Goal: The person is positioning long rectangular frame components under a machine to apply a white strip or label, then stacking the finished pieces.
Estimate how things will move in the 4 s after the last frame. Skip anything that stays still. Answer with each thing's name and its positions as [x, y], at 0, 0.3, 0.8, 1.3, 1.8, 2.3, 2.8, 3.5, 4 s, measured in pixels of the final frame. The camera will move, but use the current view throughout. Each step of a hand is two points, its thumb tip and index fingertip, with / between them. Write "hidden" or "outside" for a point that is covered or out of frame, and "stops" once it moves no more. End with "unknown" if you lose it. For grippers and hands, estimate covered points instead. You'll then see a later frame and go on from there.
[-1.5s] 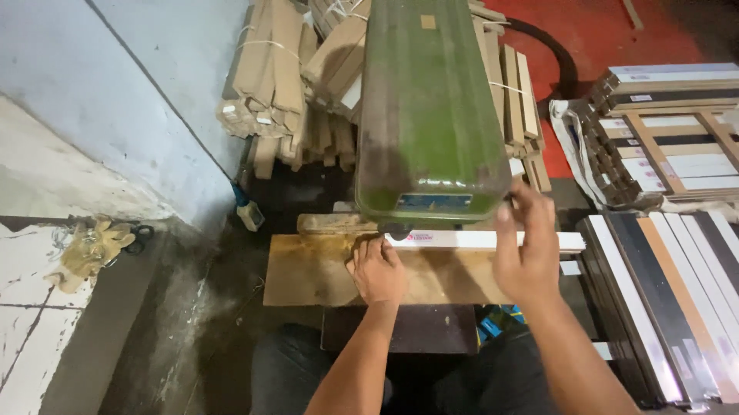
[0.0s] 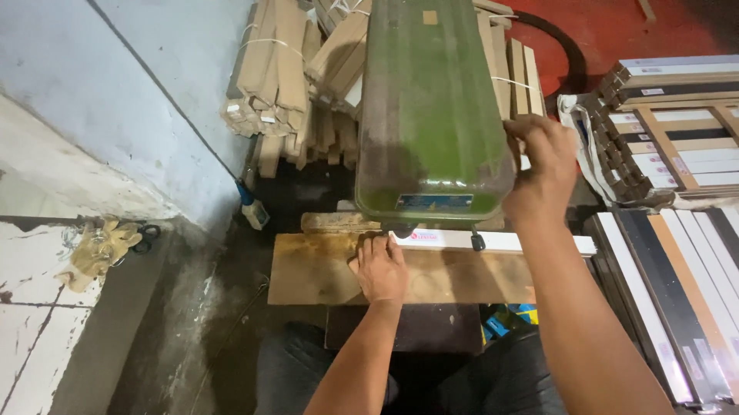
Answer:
white-faced wooden frame strips: [492, 241] [491, 240] [490, 241] [470, 249] [361, 246] [356, 238] stops
machine feed handle with black knobs: [499, 190] [505, 191] [476, 235] [476, 235] [476, 235] [476, 235] [481, 239] [490, 218] [499, 194]
left hand: [391, 239]/[388, 246] [391, 239]/[388, 245] [389, 240]/[387, 244] [368, 248]/[367, 247] [256, 251]/[256, 252] [254, 242]/[254, 242] [350, 247]/[350, 232] [388, 261]/[392, 238] [387, 263]/[391, 237]
right hand: [505, 138]/[506, 128] [483, 179]/[478, 168] [583, 236]/[588, 225] [580, 260]/[583, 258] [463, 253]/[464, 249] [459, 242]/[457, 241] [498, 231]/[488, 238] [446, 148]/[437, 161] [518, 153]/[505, 125]

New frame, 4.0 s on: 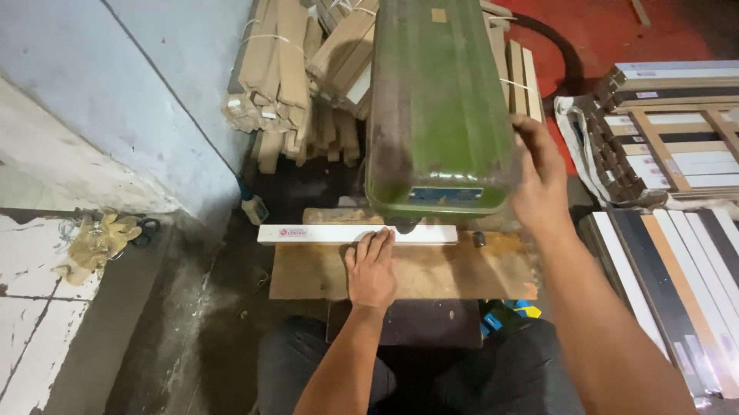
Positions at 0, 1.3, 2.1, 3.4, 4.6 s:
white-faced wooden frame strips: [358, 234] [359, 234] [360, 235] [320, 233] [319, 234]
machine feed handle with black knobs: [502, 190] [524, 188] [482, 234] [481, 232] [492, 224]
left hand: [388, 259]/[392, 233] [389, 253]/[395, 235] [387, 255]/[394, 238] [230, 234]/[216, 238] [389, 242]/[389, 235]
right hand: [522, 150]/[509, 123] [521, 186]/[524, 173] [493, 232]/[476, 251] [418, 238]/[421, 239] [455, 149]/[456, 145]

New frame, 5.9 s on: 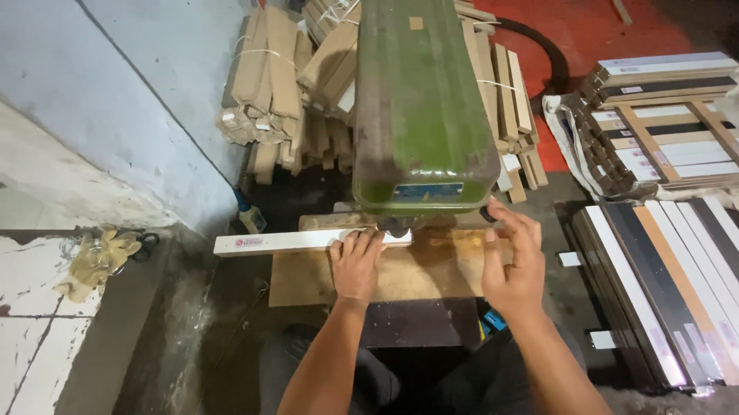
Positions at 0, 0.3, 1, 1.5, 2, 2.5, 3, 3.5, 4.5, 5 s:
white-faced wooden frame strips: [314, 241] [316, 240] [317, 239] [318, 242] [333, 247] [457, 246] [461, 238] stops
machine feed handle with black knobs: [488, 211] [499, 194] [496, 198] [476, 229] stops
left hand: [384, 246]/[382, 234] [385, 247]/[383, 237] [383, 245]/[385, 234] [303, 250]/[298, 249] [258, 245]/[231, 248] [374, 257]/[367, 237] [381, 247]/[377, 230] [382, 248]/[378, 230] [376, 246]/[373, 230] [375, 245]/[372, 229]
right hand: [493, 229]/[488, 210] [502, 200]/[502, 188] [481, 167]/[473, 167] [445, 255]/[448, 253] [432, 249]/[432, 246] [551, 240]/[556, 242] [543, 242]/[559, 229] [463, 230]/[473, 243] [473, 248]/[471, 239] [493, 230]/[478, 229]

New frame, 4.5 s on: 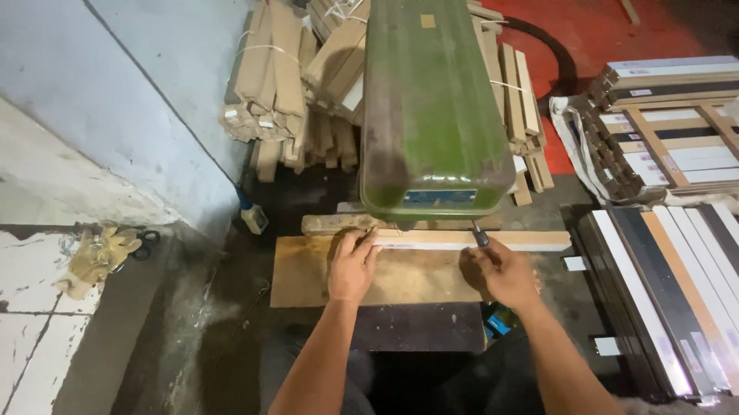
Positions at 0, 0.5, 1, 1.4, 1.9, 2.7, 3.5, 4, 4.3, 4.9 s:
white-faced wooden frame strips: [468, 240] [465, 237] [466, 236] [467, 237] [459, 241] [345, 246] [339, 244] stops
machine feed handle with black knobs: [479, 235] [482, 236] [491, 228] [484, 235] [478, 234] [478, 234] [478, 234] [483, 224] [492, 220] [480, 235]
left hand: [379, 248]/[376, 232] [379, 247]/[376, 231] [378, 247]/[376, 232] [378, 246]/[376, 231] [379, 250]/[376, 234] [280, 254]/[274, 238] [393, 250]/[384, 232] [392, 249]/[386, 230] stops
right hand: [479, 252]/[476, 242] [500, 235]/[485, 233] [466, 205]/[467, 215] [509, 246]/[489, 258] [551, 253]/[553, 231] [426, 259]/[433, 237] [456, 253]/[461, 242] [469, 226]/[472, 236] [470, 224]/[474, 228] [486, 236]/[477, 232]

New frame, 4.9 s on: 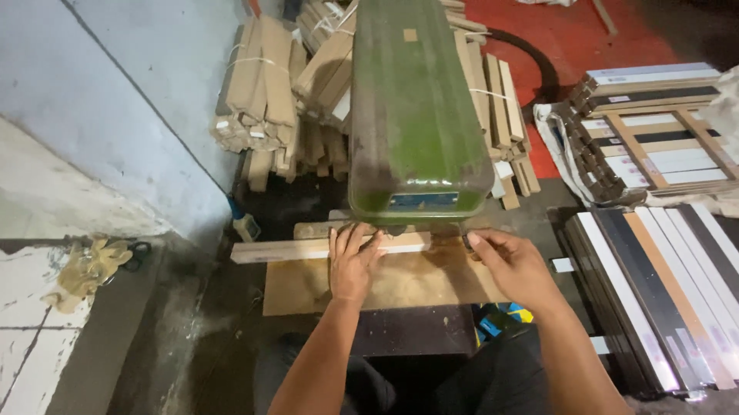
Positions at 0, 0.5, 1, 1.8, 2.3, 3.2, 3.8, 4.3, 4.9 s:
white-faced wooden frame strips: [330, 248] [331, 245] [330, 245] [430, 316] [549, 401] outside outside outside outside
right hand: [475, 239]/[466, 236] [460, 223]/[462, 225] [499, 263]/[479, 256] outside/[582, 413] outside outside outside outside outside

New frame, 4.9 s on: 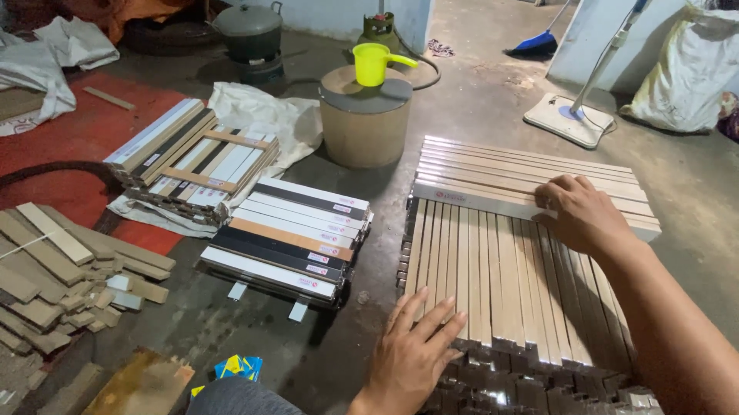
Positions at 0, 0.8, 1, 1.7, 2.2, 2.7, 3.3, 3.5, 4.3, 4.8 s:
white-faced wooden frame strips: [533, 207] [534, 207] [416, 191] [416, 191] [416, 191] [416, 191] [416, 191] [416, 191] [416, 191] hidden
white-faced wooden frame strips: [267, 273] [267, 273] [267, 273] [267, 273] [267, 273] [264, 272] [265, 273] [265, 272] [257, 277] [242, 313]
left hand: [457, 352]/[463, 315] [459, 350]/[466, 314] [459, 353]/[465, 316] [358, 313]/[363, 297] [288, 333]/[293, 325] [275, 328]/[283, 321] [277, 329]/[283, 320] [276, 330]/[282, 320] [271, 330]/[272, 319] [255, 335]/[262, 339]
right hand: [535, 217]/[536, 193] [522, 224]/[528, 192] [495, 264]/[501, 220] [325, 399]/[318, 375] [333, 297]/[335, 301] [322, 285]/[318, 292] [322, 281]/[326, 294] [323, 288]/[321, 289] [309, 301]/[311, 307] [270, 361]/[279, 360]

